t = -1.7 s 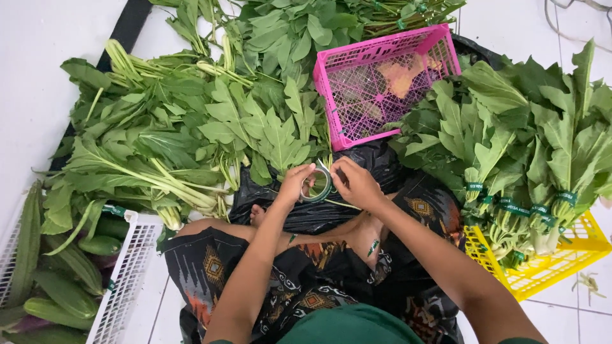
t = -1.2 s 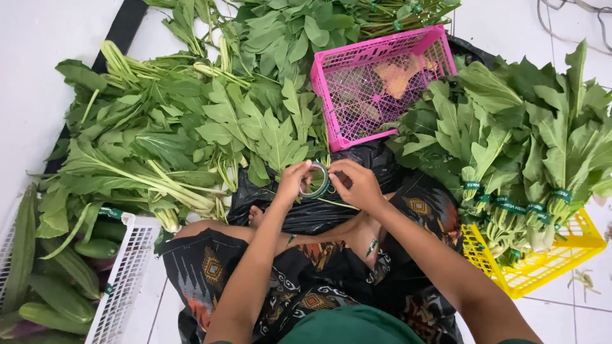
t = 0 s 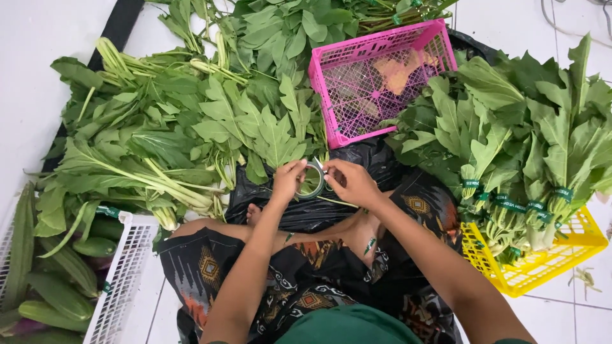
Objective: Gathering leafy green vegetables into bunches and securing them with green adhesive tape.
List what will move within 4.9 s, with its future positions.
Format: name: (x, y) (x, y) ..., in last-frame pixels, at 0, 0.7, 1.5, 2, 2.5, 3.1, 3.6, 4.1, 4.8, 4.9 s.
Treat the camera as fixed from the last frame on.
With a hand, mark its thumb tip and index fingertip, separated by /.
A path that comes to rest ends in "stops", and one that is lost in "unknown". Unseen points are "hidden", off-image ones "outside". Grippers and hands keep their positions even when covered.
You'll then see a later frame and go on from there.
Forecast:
roll of green adhesive tape: (309, 180) (309, 178) (309, 186) (310, 184) (312, 183) (311, 180) (313, 179) (311, 180) (300, 169) (296, 168)
left hand: (302, 162)/(305, 167) (301, 161)/(305, 165) (307, 167)/(311, 171) (307, 165)/(311, 169) (309, 165)/(313, 171) (302, 167)/(303, 172) (319, 185)/(324, 166) (322, 187)/(323, 172) (305, 162)/(304, 159) (298, 158)/(298, 155)

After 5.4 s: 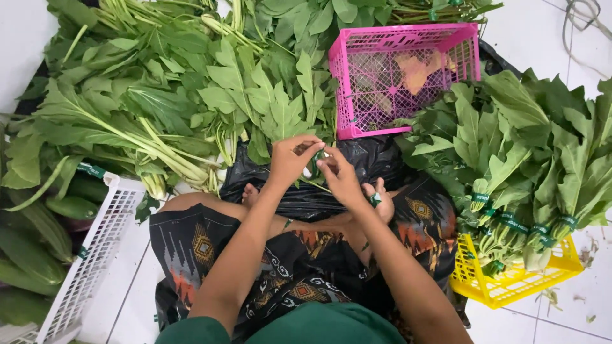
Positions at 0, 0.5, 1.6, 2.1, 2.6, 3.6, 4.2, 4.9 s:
roll of green adhesive tape: (315, 164) (314, 175) (342, 166) (336, 166) (335, 164) (339, 158) (307, 149) (308, 151)
bunch of lobed green leaves: (278, 113) (278, 113) (273, 126) (271, 111) (271, 115) (285, 126) (291, 120) (290, 120)
left hand: (319, 144)/(319, 141) (318, 147)/(319, 146) (268, 143)/(265, 160) (281, 130)/(267, 127) (275, 128)/(263, 135) (286, 147)/(279, 142) (285, 139)/(289, 140) (288, 140)/(290, 144)
right hand: (320, 165)/(322, 150) (319, 164)/(321, 157) (350, 147)/(347, 148) (334, 150)/(335, 151) (332, 154)/(332, 150) (331, 154)/(330, 149) (290, 137)/(293, 138) (290, 141)/(298, 141)

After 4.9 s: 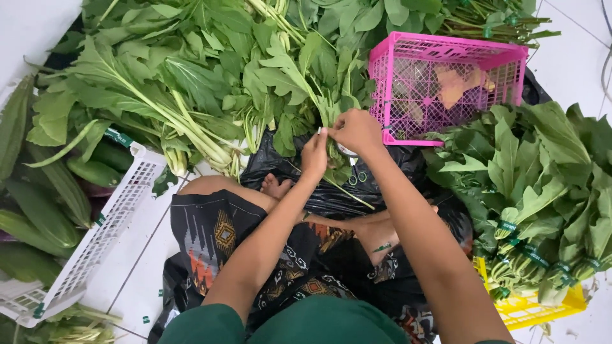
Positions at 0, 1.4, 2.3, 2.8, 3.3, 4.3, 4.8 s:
roll of green adhesive tape: (347, 147) (357, 142) (354, 140) (378, 134) (380, 146) (365, 161) (336, 147)
bunch of lobed green leaves: (323, 107) (332, 114) (331, 114) (330, 111) (341, 108) (347, 119) (353, 120)
left hand: (326, 131)/(324, 134) (319, 136)/(313, 130) (325, 135)/(328, 138) (328, 130)/(321, 127) (326, 121)/(326, 121) (344, 145)/(344, 137) (356, 148)/(344, 144)
right hand: (331, 133)/(338, 134) (369, 146)/(373, 136) (363, 146)/(368, 132) (376, 130)/(374, 116) (384, 140)/(378, 136) (371, 147)/(362, 148) (373, 135)/(360, 142)

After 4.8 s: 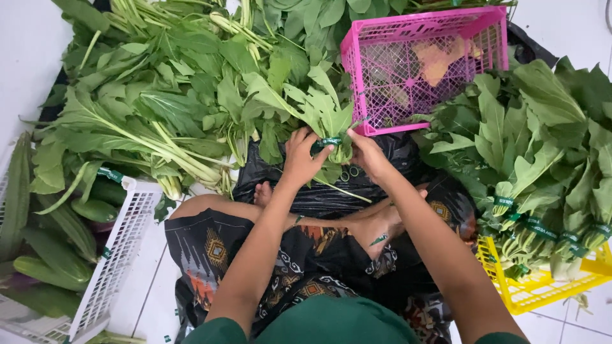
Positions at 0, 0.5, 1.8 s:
left hand: (334, 146)/(322, 143) (336, 147)/(327, 142) (315, 138)/(322, 142)
right hand: (349, 129)/(339, 138) (343, 135)/(343, 141) (348, 133)/(352, 135)

